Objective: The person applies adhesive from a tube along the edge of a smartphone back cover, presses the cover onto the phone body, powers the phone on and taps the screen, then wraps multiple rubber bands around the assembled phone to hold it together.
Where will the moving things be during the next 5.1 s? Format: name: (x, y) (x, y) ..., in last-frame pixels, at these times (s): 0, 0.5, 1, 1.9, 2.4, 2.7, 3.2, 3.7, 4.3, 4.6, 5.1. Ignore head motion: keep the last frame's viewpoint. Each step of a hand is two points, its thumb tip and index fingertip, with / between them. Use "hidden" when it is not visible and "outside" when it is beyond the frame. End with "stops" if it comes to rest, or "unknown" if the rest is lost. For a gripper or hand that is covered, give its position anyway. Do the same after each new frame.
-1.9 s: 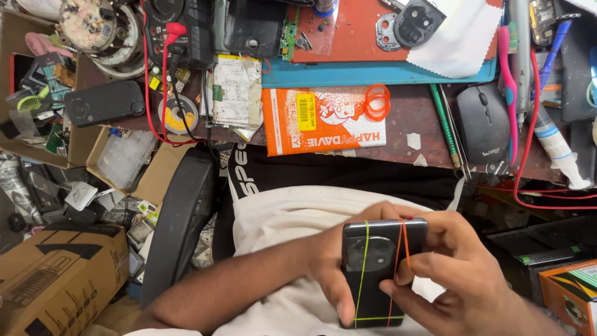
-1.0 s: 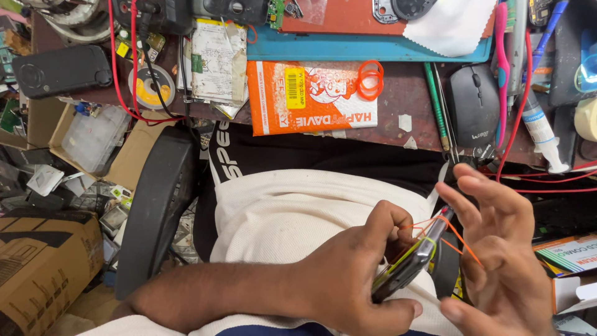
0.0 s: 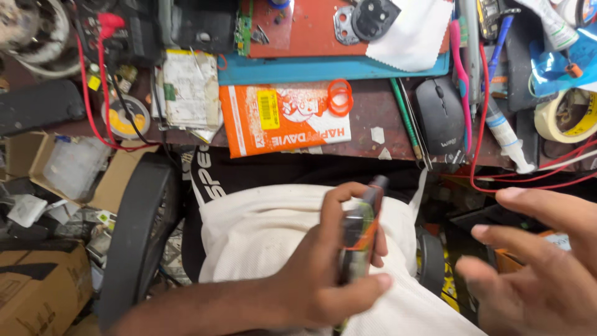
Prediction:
black smartphone: (359, 243) (260, 194) (326, 179) (345, 189) (264, 170) (261, 195) (294, 221) (299, 198) (271, 165) (272, 165) (308, 206)
orange rubber band: (362, 241) (260, 159) (328, 176) (350, 182) (266, 186) (264, 196) (299, 215) (281, 163) (240, 147) (252, 141) (313, 191)
orange rubber band: (340, 102) (340, 98) (353, 110) (351, 111) (332, 125) (320, 134) (368, 173) (408, 180) (326, 206) (349, 208) (355, 199)
orange rubber band: (340, 92) (339, 88) (360, 103) (351, 98) (375, 88) (370, 93) stops
left hand: (383, 280)/(372, 194) (214, 162)/(284, 139) (321, 128)/(330, 119) (345, 132)/(340, 117) (274, 115)/(278, 114) (305, 139)/(313, 148) (328, 165)/(328, 192) (277, 164)/(285, 160) (241, 154)/(243, 141) (250, 144)/(252, 130) (314, 193)/(313, 168)
right hand: (428, 241)/(466, 219) (335, 111)/(342, 105) (349, 126)/(355, 118) (364, 113)/(355, 116) (373, 100)/(385, 91) (327, 139)/(322, 129) (420, 158)/(398, 158) (393, 181)/(388, 171) (297, 252)/(321, 174) (324, 253)/(341, 172) (328, 255)/(352, 169)

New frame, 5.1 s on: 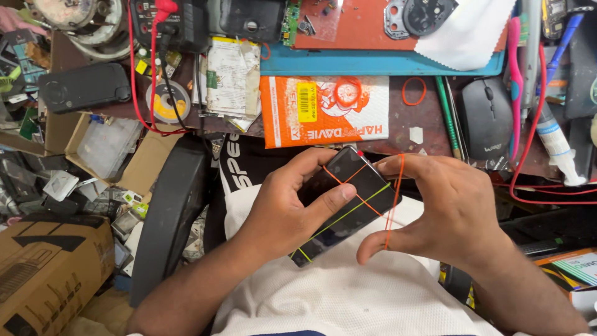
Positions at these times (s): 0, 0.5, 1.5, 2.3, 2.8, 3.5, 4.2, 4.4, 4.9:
black smartphone: (343, 203) (352, 205) (303, 227) (305, 237) (308, 231) (303, 225) (319, 229) (326, 232) (309, 232)
orange rubber band: (350, 189) (346, 202) hidden hidden hidden hidden hidden hidden hidden
orange rubber band: (395, 201) (373, 199) (327, 205) (345, 235) (323, 244) (353, 254) (335, 253) (333, 257) (354, 281)
left hand: (351, 192)/(350, 166) (382, 254)/(365, 190) (302, 196)/(322, 193) (267, 183)/(303, 181) (316, 233)/(314, 166) (295, 225)/(321, 169) (320, 192)/(330, 174) (346, 205)/(304, 150) (345, 239)/(297, 170)
right hand: (360, 255)/(392, 170) (351, 241)/(377, 187) (326, 273)/(347, 237) (368, 286)/(367, 193) (320, 291)/(324, 209) (382, 295)/(398, 214) (358, 313)/(344, 235) (351, 313)/(347, 248) (386, 307)/(390, 255)

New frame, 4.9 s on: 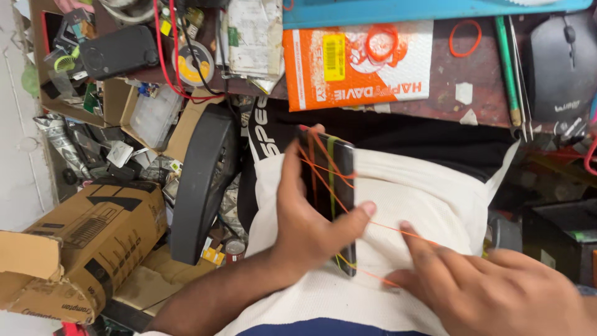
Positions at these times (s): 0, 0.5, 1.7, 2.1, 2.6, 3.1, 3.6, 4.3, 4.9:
black smartphone: (329, 196) (323, 200) (333, 218) (330, 217) (336, 200) (363, 180) (381, 171) (382, 145) (358, 74)
orange rubber band: (378, 250) (377, 247) (362, 253) (349, 252) (354, 230) (377, 206) (406, 198) hidden hidden
left hand: (368, 205)/(319, 132) (351, 231)/(342, 125) (313, 270)/(387, 180) (309, 265)/(376, 188) (347, 249)/(380, 182) (358, 200)/(363, 121) (396, 193)/(378, 128) (380, 151)/(365, 112) (352, 76)/(330, 54)
right hand: (411, 279)/(420, 225) (395, 269)/(399, 209) (370, 280)/(370, 235) (394, 268)/(380, 234) (391, 230)/(384, 203) (395, 212)/(396, 164) (396, 213)/(416, 192) (444, 166)/(440, 147) (461, 62)/(476, 56)

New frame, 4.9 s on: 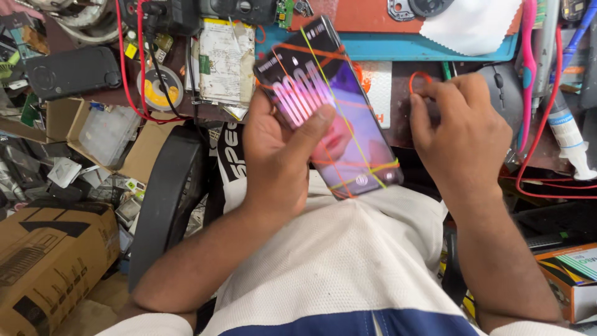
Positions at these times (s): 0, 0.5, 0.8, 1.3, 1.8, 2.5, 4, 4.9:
black smartphone: (328, 110) (313, 98) (345, 161) (306, 174) (367, 185) (340, 164) (328, 200) (314, 175)
orange rubber band: (421, 84) (427, 147) (391, 140) (451, 163) (505, 146) (463, 160) (407, 229) (363, 209)
left hand: (323, 112)/(302, 90) (318, 100)/(303, 77) (357, 147)/(348, 127) (315, 163)/(325, 137) (378, 196)/(380, 153) (349, 171)/(346, 139) (359, 216)/(408, 172) (337, 203)/(318, 131)
right hand: (416, 100)/(428, 96) (445, 156)/(440, 155) (404, 141)/(386, 151) outside/(543, 200) (535, 167)/(511, 148) (468, 161)/(446, 161) (388, 280)/(392, 181) (393, 293)/(411, 275)

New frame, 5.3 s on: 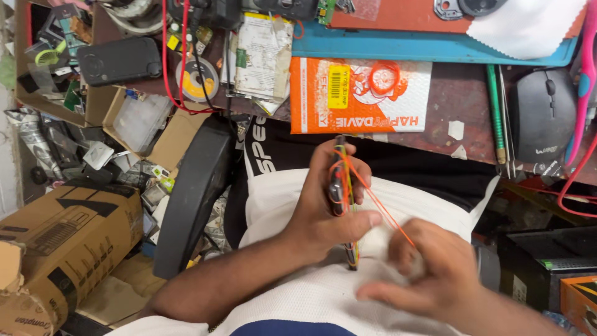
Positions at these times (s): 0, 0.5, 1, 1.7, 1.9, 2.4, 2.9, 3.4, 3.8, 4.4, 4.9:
black smartphone: (342, 198) (333, 208) (319, 194) (352, 204) (349, 208) (361, 211) (343, 167) (313, 161) (320, 147) (352, 170) (358, 188)
orange rubber band: (378, 203) (361, 193) (440, 214) (389, 210) (392, 214) (458, 215) (406, 199) (380, 189) (392, 163) (407, 243) (410, 250)
left hand: (371, 221)/(352, 154) (314, 217)/(353, 212) (295, 208)/(355, 190) (356, 237)/(359, 191) (347, 220)/(364, 207) (320, 227)/(397, 220) (370, 209)/(377, 119) (288, 159)/(303, 126) (261, 132)/(301, 100) (296, 136)/(358, 145) (316, 179)/(354, 165)
right hand: (367, 291)/(408, 268) (365, 250)/(411, 239) (498, 251)/(538, 261) (368, 257)/(405, 248) (373, 253)/(413, 249) (550, 241)/(544, 245) (393, 319)/(416, 260) (348, 250)/(372, 208) (353, 245)/(375, 209) (398, 270)/(416, 229) (397, 270)/(425, 227)

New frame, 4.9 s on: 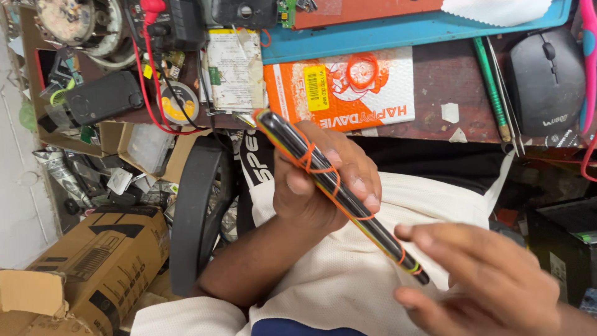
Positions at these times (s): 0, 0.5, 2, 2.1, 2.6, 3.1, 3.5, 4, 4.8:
black smartphone: (340, 194) (326, 214) (389, 164) (394, 162) (418, 158) (423, 159) (423, 157) (449, 170) (433, 167)
orange rubber band: (402, 256) (394, 246) hidden hidden hidden hidden hidden hidden hidden
left hand: (294, 191)/(335, 169) (324, 245)/(348, 195) (318, 122)/(390, 113) (320, 114)/(402, 110) (363, 118)/(401, 125) (381, 127)/(410, 120) (382, 134)/(411, 123) (428, 199)/(421, 135) (397, 192)/(406, 124)
right hand: (400, 272)/(423, 225) (410, 266)/(416, 235) (424, 199)/(436, 145) (432, 196)/(435, 141) (459, 203)/(419, 143) (430, 230)/(418, 144) (442, 226)/(422, 141) (485, 204)/(431, 169) (458, 205)/(421, 157)

